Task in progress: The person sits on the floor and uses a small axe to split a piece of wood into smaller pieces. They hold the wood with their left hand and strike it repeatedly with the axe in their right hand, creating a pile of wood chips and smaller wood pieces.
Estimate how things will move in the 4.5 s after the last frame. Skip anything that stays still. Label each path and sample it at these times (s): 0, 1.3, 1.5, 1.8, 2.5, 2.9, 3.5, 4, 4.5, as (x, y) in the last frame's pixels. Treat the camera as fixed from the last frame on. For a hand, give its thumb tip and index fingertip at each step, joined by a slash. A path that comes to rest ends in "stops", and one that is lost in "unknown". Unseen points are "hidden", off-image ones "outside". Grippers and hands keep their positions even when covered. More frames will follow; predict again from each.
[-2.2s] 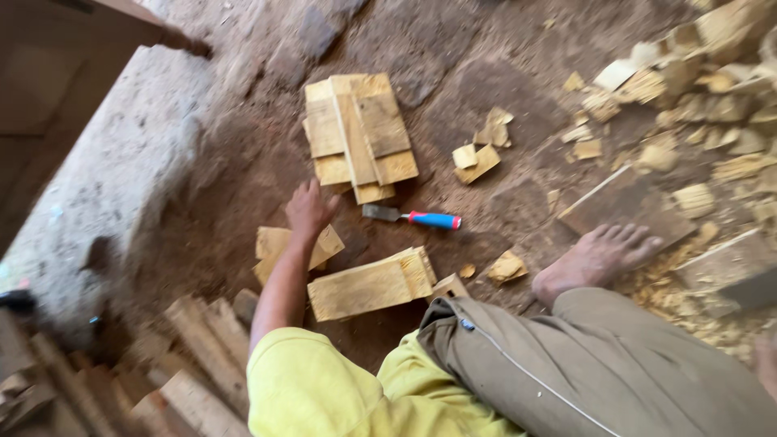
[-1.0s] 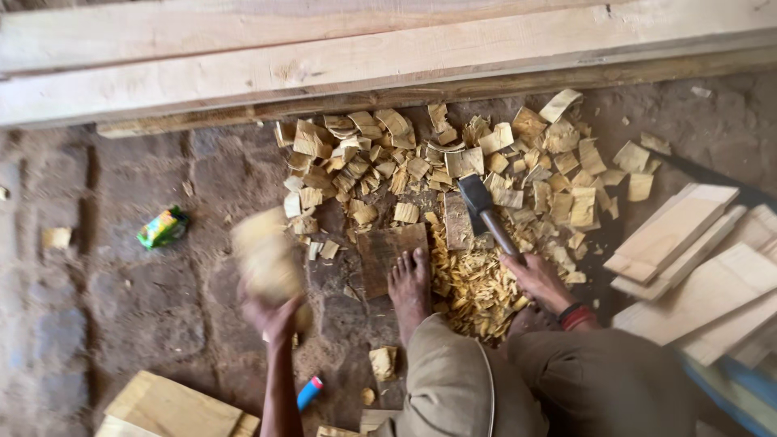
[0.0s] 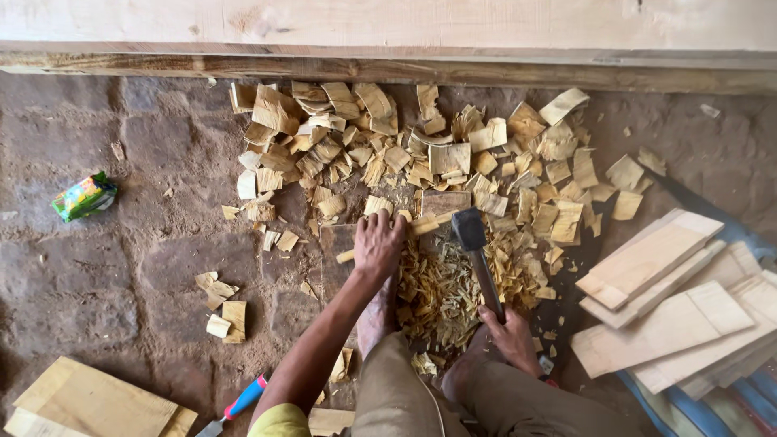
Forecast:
small axe with dark head and wooden handle: (481, 267) (510, 198) (510, 194) (481, 235) (475, 250) (480, 248) (465, 248) stops
short yellowish wooden board: (398, 235) (400, 228) (395, 231) (393, 232) (391, 226) (383, 216) (364, 258) (382, 255) (372, 224)
left hand: (387, 238)/(396, 218) (407, 231)/(399, 212) (410, 235)/(398, 209) (411, 238)/(396, 207) (406, 243)/(399, 193) (404, 232)/(401, 191) (361, 300)/(360, 239) (371, 295)/(382, 238) (388, 257)/(388, 198)
right hand: (481, 307)/(486, 318) (522, 253)/(515, 264) (514, 251)/(507, 261) (492, 273)/(491, 285) (485, 290)/(486, 304) (485, 287)/(485, 300) (471, 291)/(467, 301) stops

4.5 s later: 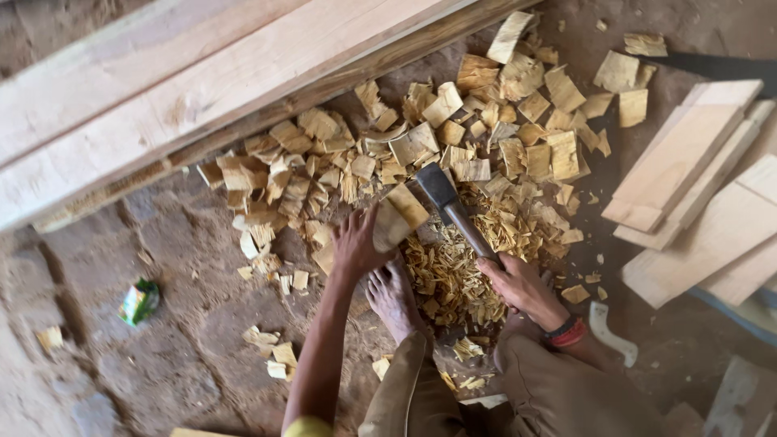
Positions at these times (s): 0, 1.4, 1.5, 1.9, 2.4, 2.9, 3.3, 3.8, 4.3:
small axe with dark head and wooden handle: (464, 225) (470, 169) (474, 161) (454, 191) (464, 216) (457, 200) (499, 166) (483, 188) (460, 233)
short yellowish wooden board: (370, 231) (390, 240) (391, 240) (392, 241) (392, 243) (394, 242) (395, 242) (394, 243) (389, 247)
left hand: (395, 256)/(373, 201) (404, 246)/(390, 210) (402, 245)/(391, 212) (404, 239)/(384, 206) (404, 244)/(389, 207) (406, 249)/(391, 213) (402, 245)/(390, 211) (406, 244)/(387, 209) (402, 250)/(389, 215)
right hand: (482, 264)/(487, 276) (495, 217)/(498, 230) (495, 215)/(496, 225) (476, 226)/(484, 238) (477, 244)/(483, 258) (480, 230)/(484, 245) (507, 209)/(507, 225) (499, 226)/(504, 239) (478, 263)/(488, 276)

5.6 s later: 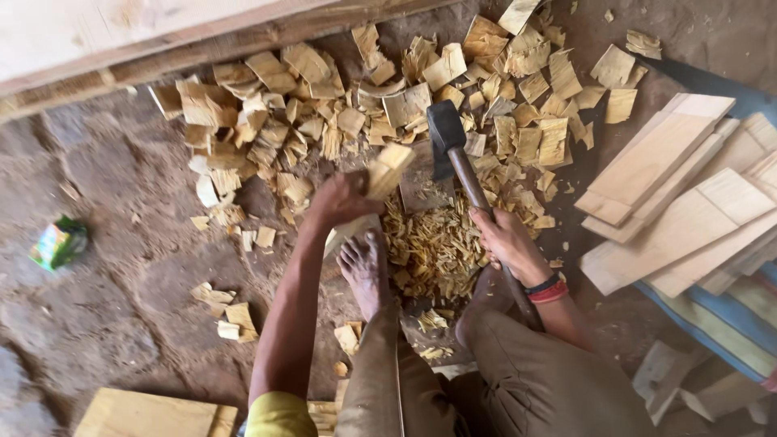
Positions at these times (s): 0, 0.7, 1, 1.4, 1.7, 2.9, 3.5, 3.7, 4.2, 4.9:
small axe with dark head and wooden handle: (471, 188) (470, 194) (470, 196) (472, 189) (484, 157) (492, 135) (486, 137) (526, 128) (508, 139) (519, 134)
short yellowish wooden board: (367, 198) (363, 217) (361, 212) (363, 203) stops
left hand: (380, 209)/(370, 192) (399, 197)/(385, 171) (372, 222)/(364, 208) (370, 219)/(365, 186) (368, 213)/(361, 178) (375, 212)/(363, 174) (373, 214)/(366, 181) stops
right hand: (474, 213)/(478, 228) (471, 217)/(475, 235) (473, 222)/(476, 238) (474, 223)/(474, 233) (494, 203)/(491, 216) (499, 176)/(496, 194) (496, 176)/(492, 190) (512, 158)/(507, 178) (512, 181)/(507, 194) (508, 169)/(504, 184)

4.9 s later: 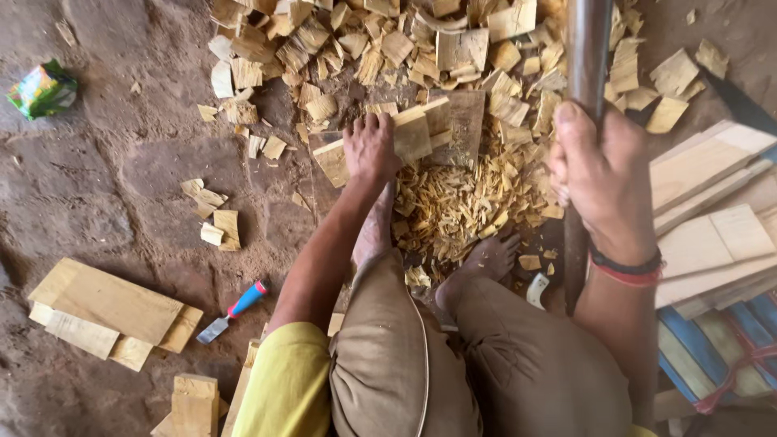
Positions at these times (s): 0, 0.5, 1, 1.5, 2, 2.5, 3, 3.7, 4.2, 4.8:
small axe with dark head and wooden handle: (584, 97) (540, 116) (487, 149) (483, 146) (477, 135) (525, 126) (559, 115) (517, 127) (548, 124) (545, 128)
right hand: (559, 132)/(547, 149) (531, 161)/(523, 175) (489, 182)/(487, 196) (479, 171)/(479, 187) (486, 169)/(488, 190) (510, 163)/(507, 178) (538, 148)/(531, 162) (509, 165)/(504, 180) (529, 155)/(523, 172) (522, 158)/(518, 174)

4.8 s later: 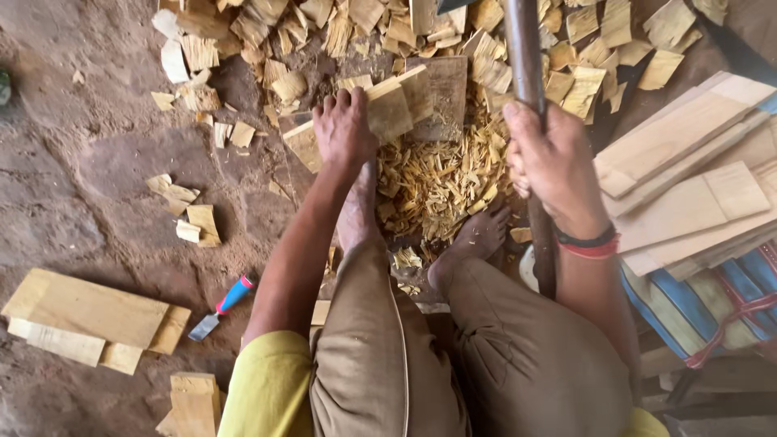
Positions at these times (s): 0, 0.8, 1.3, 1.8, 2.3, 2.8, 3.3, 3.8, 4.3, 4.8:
small axe with dark head and wooden handle: (529, 91) (458, 125) (498, 101) (530, 96) (506, 107) (484, 101) (457, 136) (460, 120) (471, 101) (486, 103)
left hand: (354, 137)/(359, 99) (355, 135)/(362, 94) (354, 137)/(361, 99) (354, 135)/(360, 89) (353, 127)/(361, 81) (362, 131)/(365, 87) stops
right hand: (507, 126)/(503, 144) (467, 152)/(469, 169) (488, 132)/(488, 151) (508, 126)/(509, 145) (502, 148)/(498, 161) (484, 143)/(482, 159) (460, 168)/(464, 184) (466, 150)/(466, 167) (475, 147)/(473, 163) (480, 141)/(480, 160)

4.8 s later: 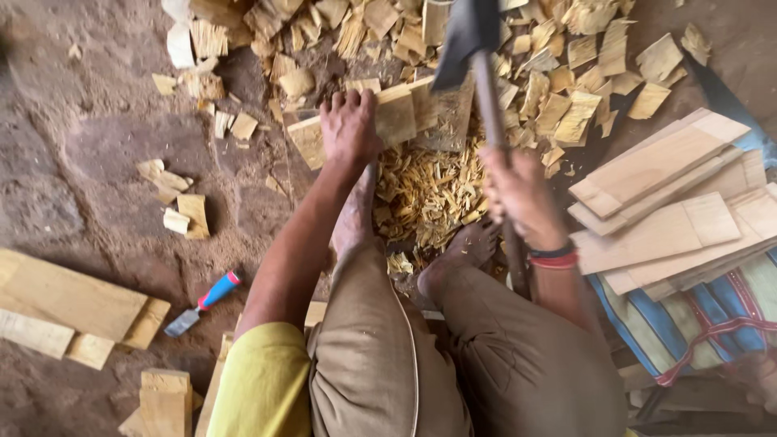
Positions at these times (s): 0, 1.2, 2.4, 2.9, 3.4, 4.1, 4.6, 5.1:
small axe with dark head and wooden handle: (492, 119) (472, 150) (466, 147) (465, 155) (482, 143) (508, 89) (486, 97) (476, 94)
short yellowish wooden board: (363, 121) (360, 116) (346, 100) (358, 111) (366, 109) (370, 113) stops
left hand: (361, 135)/(370, 94) (387, 152)/(390, 82) (369, 119)/(364, 73) (374, 118)/(373, 99) (366, 128)/(375, 79) (369, 122)/(383, 86) (372, 120)/(379, 80) (371, 128)/(378, 81)
right hand: (483, 154)/(481, 173) (466, 178)/(469, 196) (462, 183)/(461, 201) (461, 192)/(461, 207) (482, 182)/(475, 189) (505, 137)/(498, 152) (481, 142)/(477, 160) (482, 139)/(478, 158)

